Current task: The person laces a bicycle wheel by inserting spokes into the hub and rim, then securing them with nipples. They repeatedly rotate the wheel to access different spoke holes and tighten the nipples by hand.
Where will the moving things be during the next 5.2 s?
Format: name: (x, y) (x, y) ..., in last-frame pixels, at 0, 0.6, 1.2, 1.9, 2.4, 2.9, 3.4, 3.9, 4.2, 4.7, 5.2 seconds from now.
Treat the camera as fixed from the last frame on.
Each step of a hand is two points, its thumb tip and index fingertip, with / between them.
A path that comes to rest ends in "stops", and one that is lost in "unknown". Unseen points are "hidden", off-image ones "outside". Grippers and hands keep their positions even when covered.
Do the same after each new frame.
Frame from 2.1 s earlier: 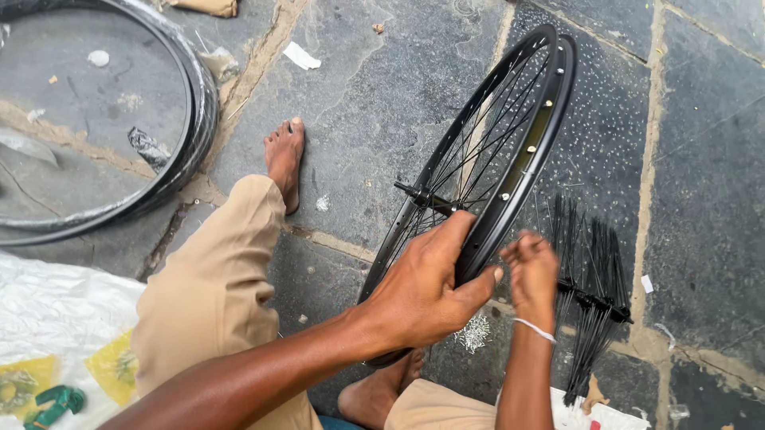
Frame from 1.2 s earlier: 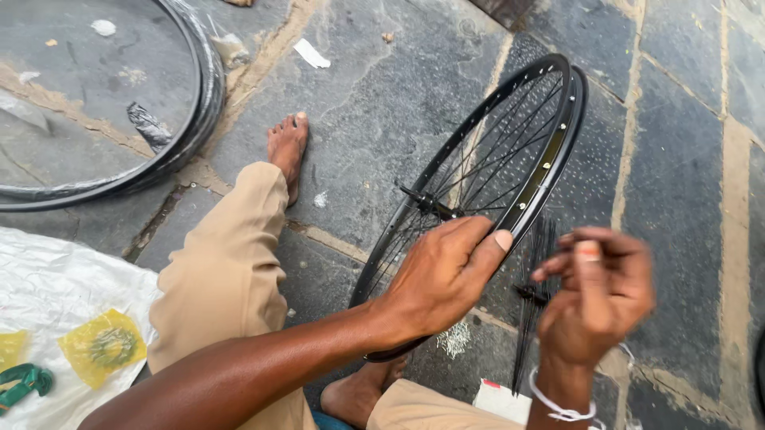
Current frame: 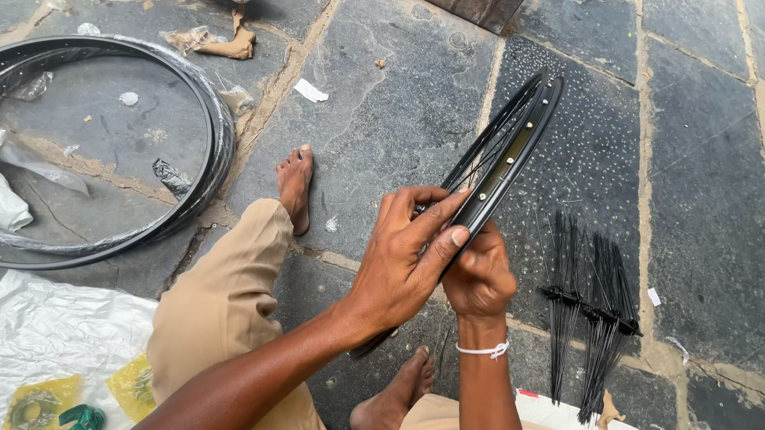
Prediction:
black spoked bicycle wheel: (466, 203) (468, 203) (468, 226) (460, 220) (442, 210) (466, 216) (433, 194) (441, 199) (473, 216) (460, 215) (459, 214)
left hand: (462, 236)/(463, 194) (453, 224)/(423, 261) (485, 209)/(448, 249) (475, 201)/(449, 241) (461, 192)/(451, 232) (476, 227)/(456, 217) (462, 273)/(445, 228) (459, 274)/(448, 231) (468, 281)/(449, 244) (472, 274)/(453, 244) (487, 284)/(468, 255)
right hand: (471, 242)/(457, 215) (442, 265)/(442, 256) (391, 356)/(403, 343) (390, 369)/(419, 356) (378, 358)/(387, 353) (438, 279)/(436, 276) (423, 234)/(424, 238) (439, 253)/(435, 250) (463, 255)/(468, 239) (455, 335)/(457, 329) (461, 319)/(466, 317)

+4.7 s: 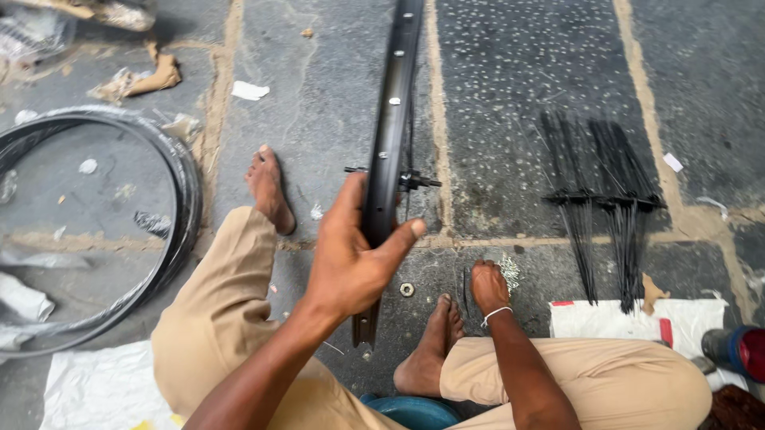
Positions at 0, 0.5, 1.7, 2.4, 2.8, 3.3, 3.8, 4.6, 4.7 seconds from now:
black spoked bicycle wheel: (387, 167) (385, 167) (388, 174) (382, 169) (399, 171) (402, 173) (402, 177) (403, 159) (401, 163)
left hand: (420, 224)/(394, 200) (435, 230)/(412, 206) (448, 232)/(422, 217) (365, 201)/(361, 165) (370, 202)/(371, 161) (377, 199)/(369, 155) (380, 198)/(390, 160) (363, 206)/(348, 154) (384, 231)/(350, 164)
right hand: (479, 273)/(480, 267) (476, 257)/(480, 253) (431, 204)/(428, 199) (388, 211)/(364, 209) (387, 206)/(364, 222) (386, 222)/(365, 202) (403, 200)/(381, 204) (434, 174)/(431, 167) (415, 202)/(408, 182)

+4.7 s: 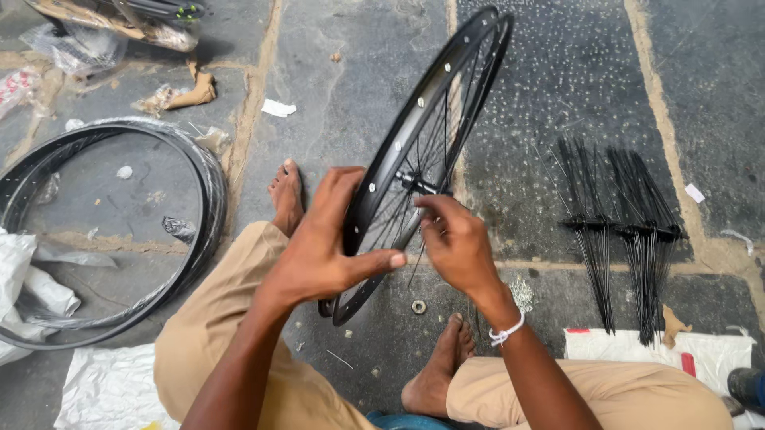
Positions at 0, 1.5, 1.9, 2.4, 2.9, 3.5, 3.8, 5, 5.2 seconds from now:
black spoked bicycle wheel: (417, 170) (407, 176) (402, 178) (395, 179) (398, 176) (392, 180) (388, 169) (374, 194) (380, 187)
small round metal spoke key: (418, 307) (418, 307) (418, 307) (418, 307) (418, 307) (418, 307) (418, 307) (419, 302) (452, 228)
left hand: (396, 232)/(369, 168) (448, 235)/(432, 221) (452, 231)/(433, 217) (451, 234)/(429, 219) (449, 233)/(433, 221) (378, 207)/(375, 167) (364, 214)/(360, 171) (318, 191)/(320, 159) (319, 194)/(318, 160)
right hand: (426, 211)/(421, 191) (487, 255)/(483, 257) (455, 209)/(446, 193) (435, 218)/(424, 181) (432, 219)/(421, 185) (405, 221)/(387, 198) (385, 230)/(368, 200) (421, 306)/(422, 298) (442, 241)/(449, 238)

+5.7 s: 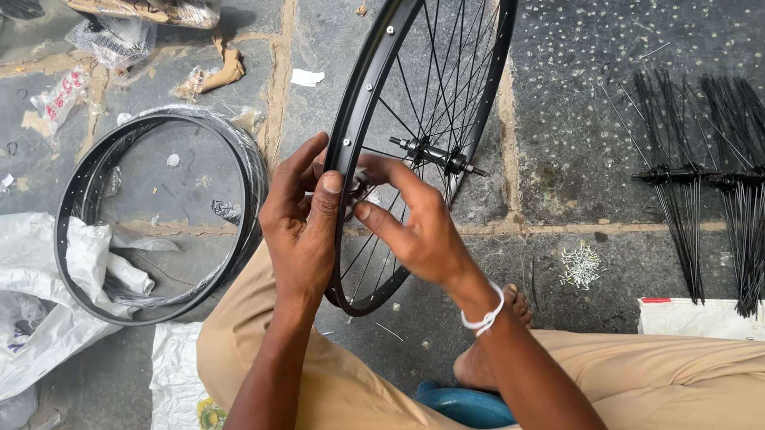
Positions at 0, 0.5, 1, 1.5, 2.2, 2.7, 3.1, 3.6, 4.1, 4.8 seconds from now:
black spoked bicycle wheel: (421, 146) (417, 147) (429, 142) (420, 143) (420, 145) (423, 145) (436, 140) (427, 149) (416, 131) (414, 131)
small round metal spoke key: (361, 182) (356, 186) (368, 182) (369, 176) (372, 178) (452, 157) (505, 144) (447, 278) stops
left hand: (331, 180)/(323, 155) (331, 170)/(332, 190) (342, 165)/(346, 173) (343, 161)/(349, 174) (354, 166)/(364, 176) (372, 168)/(374, 156) (378, 164)/(381, 212) (433, 196)/(402, 169) (445, 199)/(413, 148) (446, 198)/(413, 150)
right hand: (353, 208)/(347, 169) (352, 203)/(341, 176) (358, 182)/(383, 161) (362, 183)/(380, 169) (366, 184)/(383, 172) (385, 186)/(392, 164) (497, 168)/(508, 169) (494, 230)/(492, 225) (437, 177)/(441, 165) (445, 159)/(447, 177)

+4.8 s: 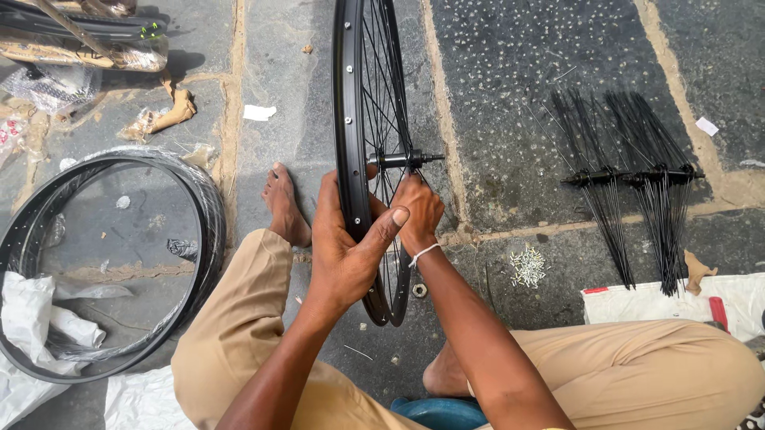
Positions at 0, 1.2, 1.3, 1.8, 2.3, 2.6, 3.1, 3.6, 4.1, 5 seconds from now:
black spoked bicycle wheel: (372, 153) (376, 165) (370, 166) (361, 172) (350, 173) (360, 170) (375, 168) (369, 171) (381, 173) (376, 176)
left hand: (404, 210)/(370, 170) (422, 213)/(396, 192) (418, 215)/(393, 186) (425, 228)/(394, 181) (410, 225)/(389, 209) (342, 189)/(339, 162) (337, 195)/(339, 164) (320, 190)/(325, 163) (325, 197)/(327, 165) (319, 201)/(322, 171)
right hand: (405, 178)/(408, 194) (502, 261)/(501, 255) (502, 258)/(504, 250) (430, 174)/(423, 135) (385, 185)/(380, 133) (391, 185)/(367, 178) (365, 207)/(345, 198) (390, 196)/(376, 190) (346, 203)/(320, 202) (347, 208)/(318, 198)

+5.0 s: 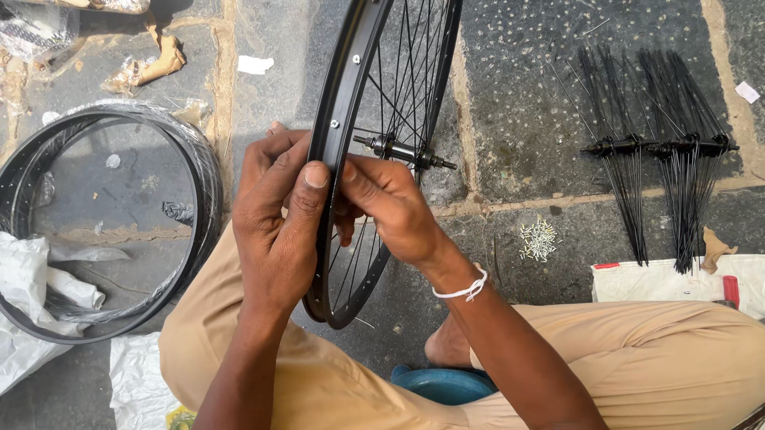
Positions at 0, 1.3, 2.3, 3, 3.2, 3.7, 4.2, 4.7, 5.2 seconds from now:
black spoked bicycle wheel: (382, 146) (378, 124) (373, 134) (370, 134) (366, 141) (379, 134) (372, 141) (359, 156) (384, 129)
small round metal spoke key: (412, 262) (412, 262) (412, 262) (412, 262) (412, 262) (412, 262) (412, 262) (421, 259) (355, 163)
left hand: (319, 172)/(322, 136) (409, 199)/(378, 160) (436, 193)/(405, 175) (358, 163)/(348, 126) (348, 170)/(338, 116) (352, 173)/(344, 123) (332, 162)/(327, 119) (289, 163)/(291, 132) (289, 156)/(289, 124)
right hand: (348, 180)/(316, 167) (508, 252)/(514, 249) (417, 174)/(407, 106) (407, 163)/(384, 147) (399, 180)/(369, 145) (391, 172)/(366, 147) (442, 168)/(443, 155) (435, 281)/(429, 262) (361, 183)/(374, 153)

